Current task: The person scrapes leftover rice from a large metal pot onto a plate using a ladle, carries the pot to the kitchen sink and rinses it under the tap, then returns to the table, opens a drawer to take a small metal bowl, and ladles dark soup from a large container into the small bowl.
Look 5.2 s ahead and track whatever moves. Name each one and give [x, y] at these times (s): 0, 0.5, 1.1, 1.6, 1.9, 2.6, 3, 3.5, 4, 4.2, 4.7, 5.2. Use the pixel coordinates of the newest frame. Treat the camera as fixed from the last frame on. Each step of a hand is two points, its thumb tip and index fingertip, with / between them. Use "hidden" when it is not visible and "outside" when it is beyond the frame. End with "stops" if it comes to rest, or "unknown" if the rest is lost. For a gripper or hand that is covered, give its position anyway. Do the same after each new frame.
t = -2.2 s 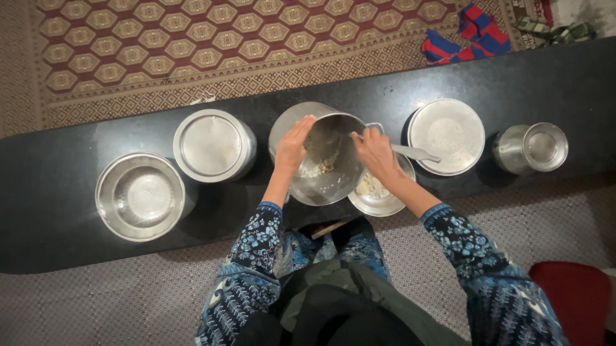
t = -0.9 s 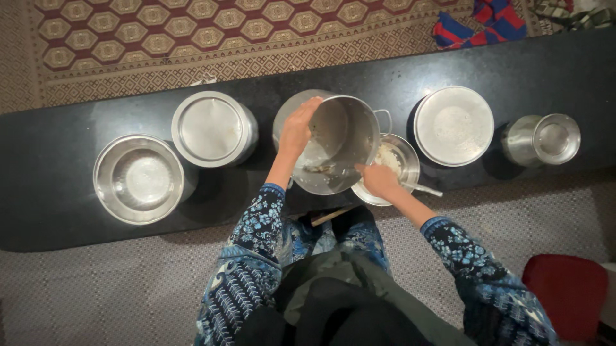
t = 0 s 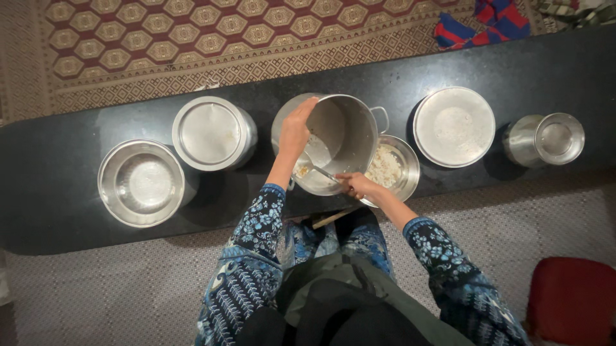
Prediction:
large two-handled metal pot: [326, 143] [325, 144] [325, 144] [327, 144] [325, 145] [324, 146] [327, 142] [327, 139] [326, 139] [327, 141] [326, 142] [316, 134]
long-handled metal ladle: [345, 184] [346, 183] [403, 185] [410, 189] [419, 203] [381, 168] [374, 151] [344, 176] [333, 176] [332, 176] [335, 168] [364, 168]
left hand: [303, 120]/[316, 99] [299, 123]/[312, 101] [288, 121]/[299, 100] [292, 118]/[303, 100] [290, 120]/[302, 101] [299, 121]/[313, 103] [305, 114]/[320, 97] [302, 110]/[317, 94] [299, 111]/[314, 95] [301, 113]/[314, 96] [306, 119]/[319, 100] [283, 106]/[295, 86]
right hand: [350, 186]/[336, 176] [346, 180]/[337, 176] [411, 190]/[401, 182] [417, 202]/[416, 191] [419, 202]/[421, 192] [380, 170]/[375, 163] [371, 151]/[368, 151] [349, 176]/[344, 176] [328, 175]/[323, 173] [323, 169]/[316, 169] [334, 158]/[322, 155] [369, 169]/[356, 167]

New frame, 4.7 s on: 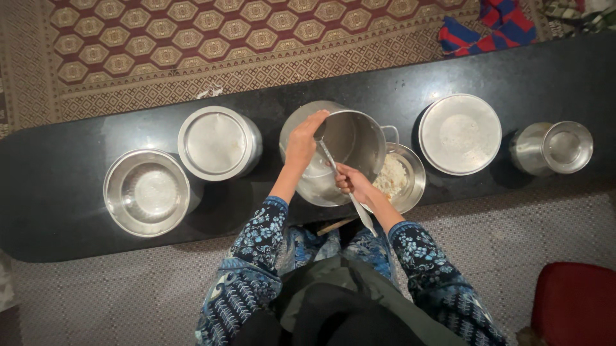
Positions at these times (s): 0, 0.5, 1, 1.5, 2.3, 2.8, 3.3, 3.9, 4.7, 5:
large two-handled metal pot: [333, 154] [322, 145] [320, 138] stops
long-handled metal ladle: [341, 178] [370, 178] [422, 200] [426, 205] [432, 203] [375, 155] [424, 163] [411, 192] [405, 182] [400, 169]
left hand: [312, 131]/[326, 112] [289, 117]/[301, 97] [288, 108]/[298, 91] [318, 112]/[330, 94] [310, 167]/[319, 156] [293, 167]/[299, 153] [287, 178]/[293, 165] [295, 196]/[297, 185] [322, 190]/[326, 177] [302, 183]/[301, 169]
right hand: [340, 167]/[327, 164] [376, 179]/[362, 177] [428, 210]/[418, 203] [427, 207]/[429, 200] [437, 211]/[431, 214] [386, 166]/[385, 172] [424, 181]/[424, 180] [412, 201]/[415, 194] [404, 186]/[410, 175] [381, 146]/[385, 138]

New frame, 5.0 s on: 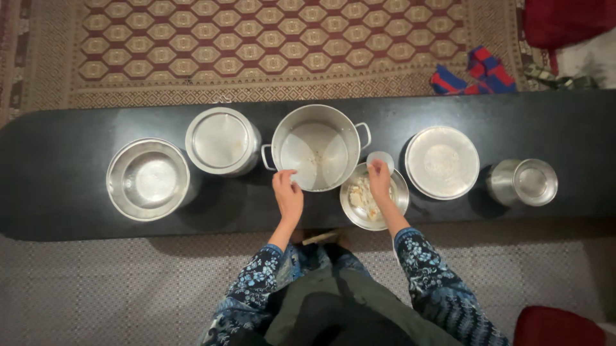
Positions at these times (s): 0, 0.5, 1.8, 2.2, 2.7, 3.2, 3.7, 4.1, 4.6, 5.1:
large two-handled metal pot: [316, 148] [317, 148] [274, 255] outside outside outside outside outside outside outside
left hand: [294, 185]/[294, 172] [282, 167]/[263, 154] [247, 306]/[225, 316] outside outside outside outside outside outside outside
right hand: [370, 163]/[374, 156] [363, 134]/[365, 131] [305, 202]/[301, 189] [239, 293]/[230, 285] outside outside outside outside outside outside

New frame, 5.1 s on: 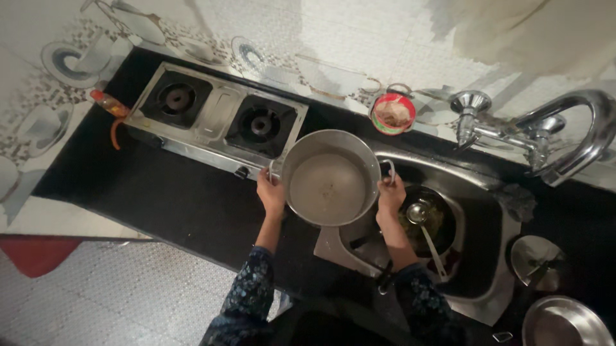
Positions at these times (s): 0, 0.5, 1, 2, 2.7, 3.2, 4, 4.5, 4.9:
left hand: [274, 178]/[267, 167] [276, 195]/[253, 179] [188, 289]/[164, 283] outside outside outside outside outside outside
right hand: [379, 183]/[388, 173] [355, 184]/[368, 167] [246, 242]/[241, 222] outside outside outside outside outside outside

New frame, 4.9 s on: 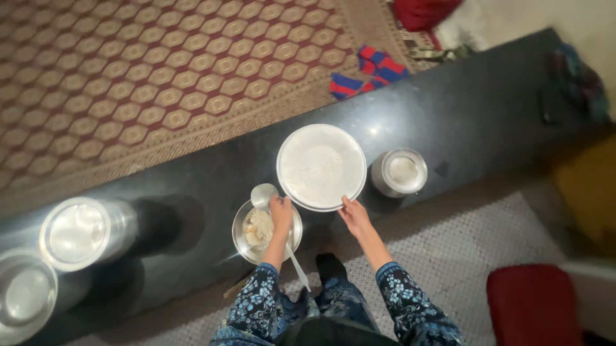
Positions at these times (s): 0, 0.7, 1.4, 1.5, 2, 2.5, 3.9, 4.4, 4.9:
round flat metal plate lid: [321, 167] [359, 289] outside outside outside outside outside outside outside
left hand: [287, 193]/[277, 190] [316, 273]/[317, 253] outside outside outside outside outside outside outside
right hand: [344, 195]/[340, 193] [362, 328]/[361, 323] outside outside outside outside outside outside outside

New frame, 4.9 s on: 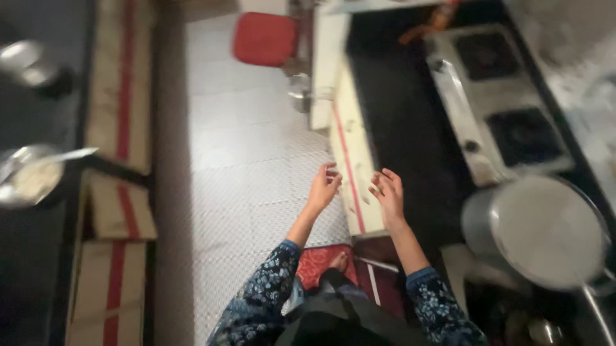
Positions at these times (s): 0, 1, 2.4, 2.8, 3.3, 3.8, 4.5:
long-handled metal ladle: [40, 161] [40, 161] [24, 161] [52, 169] [17, 158] outside [114, 141]
left hand: [339, 177]/[334, 165] [129, 251]/[120, 249] [36, 187]/[34, 189] [35, 181]/[33, 184] [29, 177]/[27, 180] [15, 149]/[19, 147] [124, 151]/[131, 150]
right hand: [382, 178]/[383, 171] [153, 202]/[150, 199] [66, 157]/[64, 149] [91, 164]/[85, 150] [58, 151]/[55, 152] [34, 139]/[48, 153] [133, 178]/[139, 193]

